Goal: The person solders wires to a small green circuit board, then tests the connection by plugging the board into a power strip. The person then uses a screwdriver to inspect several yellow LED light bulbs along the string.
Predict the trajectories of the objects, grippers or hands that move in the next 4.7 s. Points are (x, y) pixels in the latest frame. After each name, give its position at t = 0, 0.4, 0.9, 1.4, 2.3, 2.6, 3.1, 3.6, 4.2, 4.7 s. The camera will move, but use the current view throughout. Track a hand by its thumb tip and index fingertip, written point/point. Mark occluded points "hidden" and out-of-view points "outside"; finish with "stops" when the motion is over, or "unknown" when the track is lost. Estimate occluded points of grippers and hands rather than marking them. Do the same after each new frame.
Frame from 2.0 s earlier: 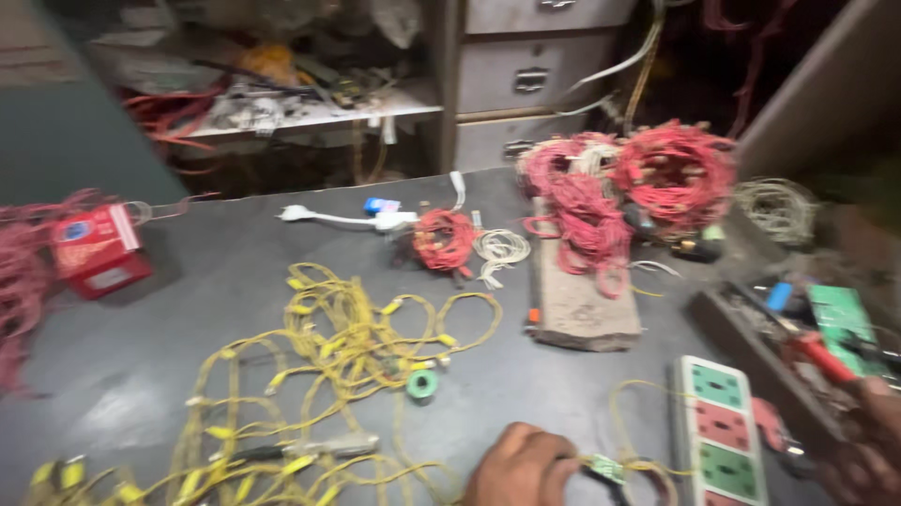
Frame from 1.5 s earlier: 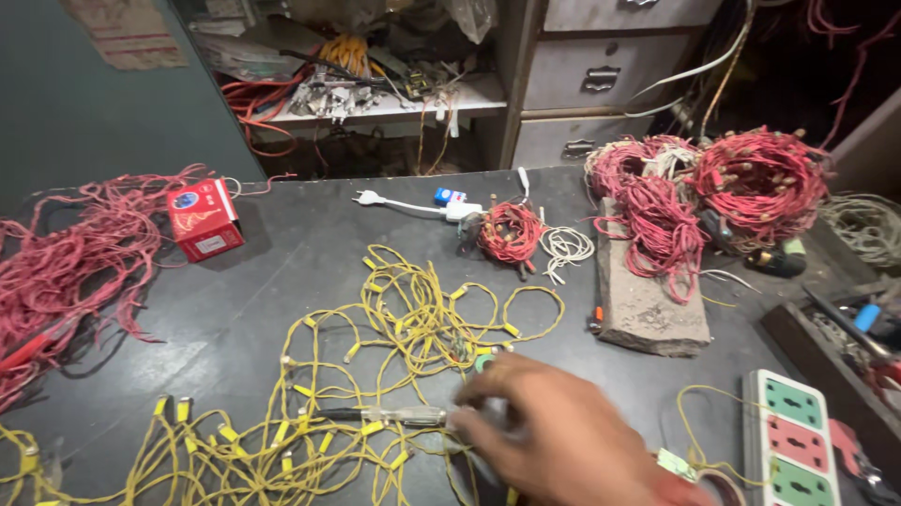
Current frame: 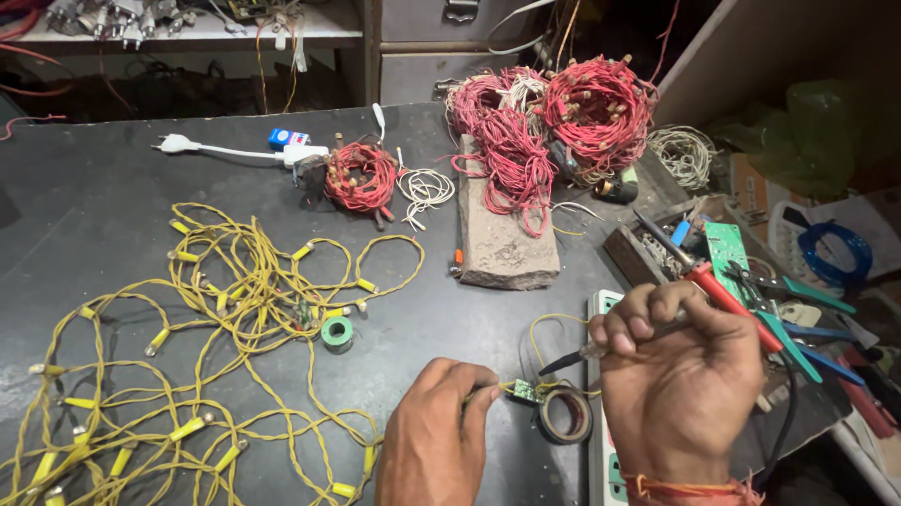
clear-handled tester screwdriver: (626, 342) (608, 335) (601, 337) (595, 338) (586, 343) (585, 344) (587, 343) (640, 364) (626, 352) (622, 354)
right hand: (710, 302)/(669, 318) (682, 294)/(646, 310) (673, 296)/(635, 310) (667, 295)/(631, 308) (653, 293)/(622, 315) (654, 293)/(624, 316) (654, 294)/(627, 316) (735, 318)/(701, 343) (712, 314)/(678, 338) (704, 314)/(670, 339)

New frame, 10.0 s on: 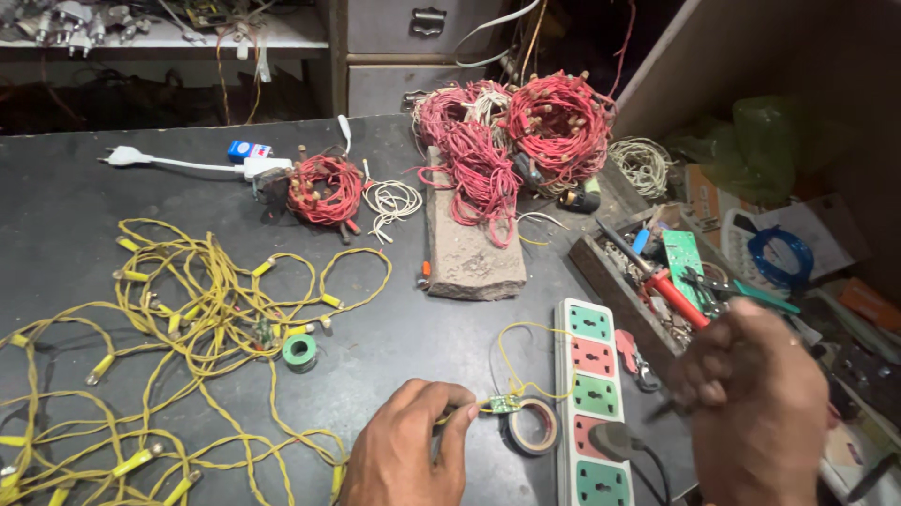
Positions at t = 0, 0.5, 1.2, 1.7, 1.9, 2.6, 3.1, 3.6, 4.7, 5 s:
clear-handled tester screwdriver: (700, 389) (633, 394) (619, 386) (636, 380) (678, 378) (644, 386) (631, 383) (631, 376) (615, 338) (627, 336)
small green circuit board with yellow leads: (503, 405) (504, 406) (504, 408) (506, 402) (514, 395) (523, 417) stops
right hand: (756, 307)/(717, 340) (577, 394)/(599, 405) (575, 382)/(593, 393) (587, 365)/(596, 380) (640, 356)/(644, 367) (600, 371)/(614, 378) (588, 373)/(611, 378) (591, 373)/(614, 377) (571, 329)/(579, 330) (590, 327)/(598, 323)

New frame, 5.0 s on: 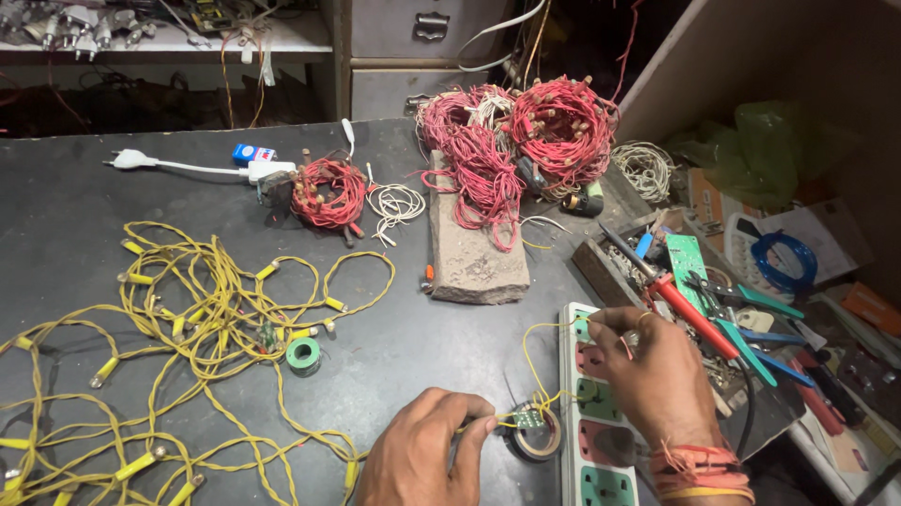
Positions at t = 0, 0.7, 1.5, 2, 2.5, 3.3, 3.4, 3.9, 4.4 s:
clear-handled tester screwdriver: (632, 339) (632, 341) (710, 380) (633, 385) (625, 381) (628, 382) (625, 383) (622, 385) (612, 383)
right hand: (595, 329)/(603, 326) (596, 333)/(600, 331) (813, 342)/(745, 345) (721, 342)/(685, 360) (709, 341)/(676, 361) (711, 339)/(679, 362) (708, 338)/(676, 361) (701, 335)/(668, 358) (698, 333)/(669, 359)

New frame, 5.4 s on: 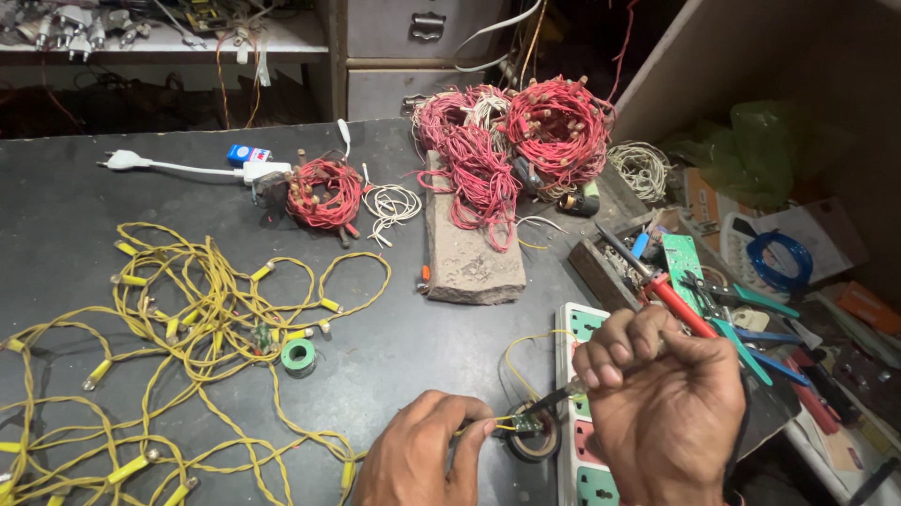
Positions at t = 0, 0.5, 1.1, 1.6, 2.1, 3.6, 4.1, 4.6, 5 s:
clear-handled tester screwdriver: (597, 374) (588, 371) (597, 374) (602, 373) (607, 372) (573, 352) (335, 382) (316, 376) (290, 364)
yellow LED light string: (169, 375) (169, 375) (169, 375) (169, 375) (169, 375) (169, 375) (67, 455) stops
left hand: (481, 430)/(479, 411) (480, 430)/(480, 414) (487, 431)/(485, 414) (522, 413)/(514, 408) (500, 425)/(501, 418) (281, 367)/(272, 359) (176, 466)/(160, 427) (170, 460)/(159, 430) (174, 465)/(161, 443)
right hand: (684, 329)/(654, 352) (672, 323)/(640, 350) (677, 337)/(655, 358) (587, 337)/(566, 364) (643, 340)/(614, 371) (631, 301)/(612, 336) (429, 307)/(411, 337) (413, 311)/(383, 333) (380, 288)/(346, 313)

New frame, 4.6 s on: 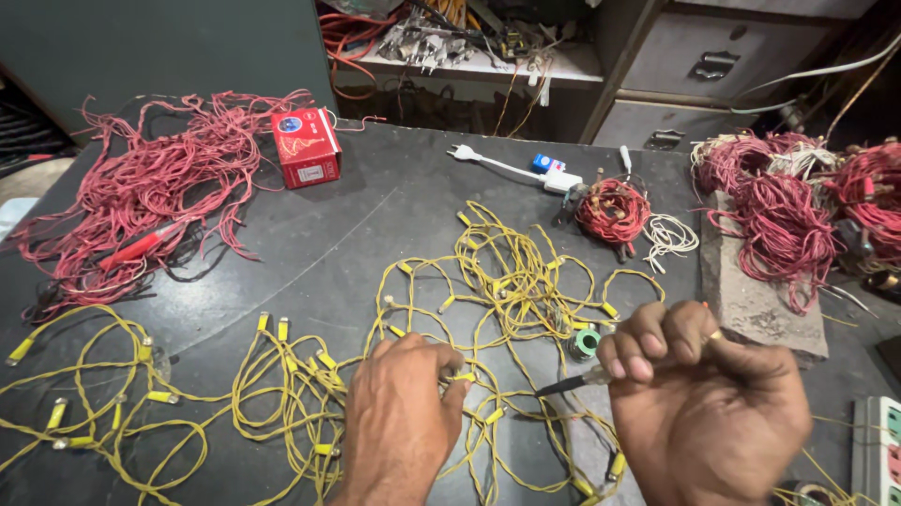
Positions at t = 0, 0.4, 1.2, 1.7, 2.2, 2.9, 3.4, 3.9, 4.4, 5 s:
clear-handled tester screwdriver: (619, 368) (597, 350) (568, 311) (566, 314) (563, 315) (565, 317) stops
yellow LED light string: (401, 351) (400, 352) (379, 360) (382, 356) stops
left hand: (462, 387)/(458, 362) (463, 392)/(459, 372) (456, 324)/(439, 319) (455, 316)/(433, 317) (459, 312)/(433, 324) (460, 316)/(435, 324) stops
right hand: (748, 344)/(698, 353) (710, 313)/(667, 324) (663, 300)/(639, 292) (658, 308)/(637, 293) (657, 311)/(628, 298) (655, 315)/(628, 300) (665, 313)/(629, 299) (675, 309)/(637, 297) (669, 311)/(631, 297) (661, 315)/(634, 302)

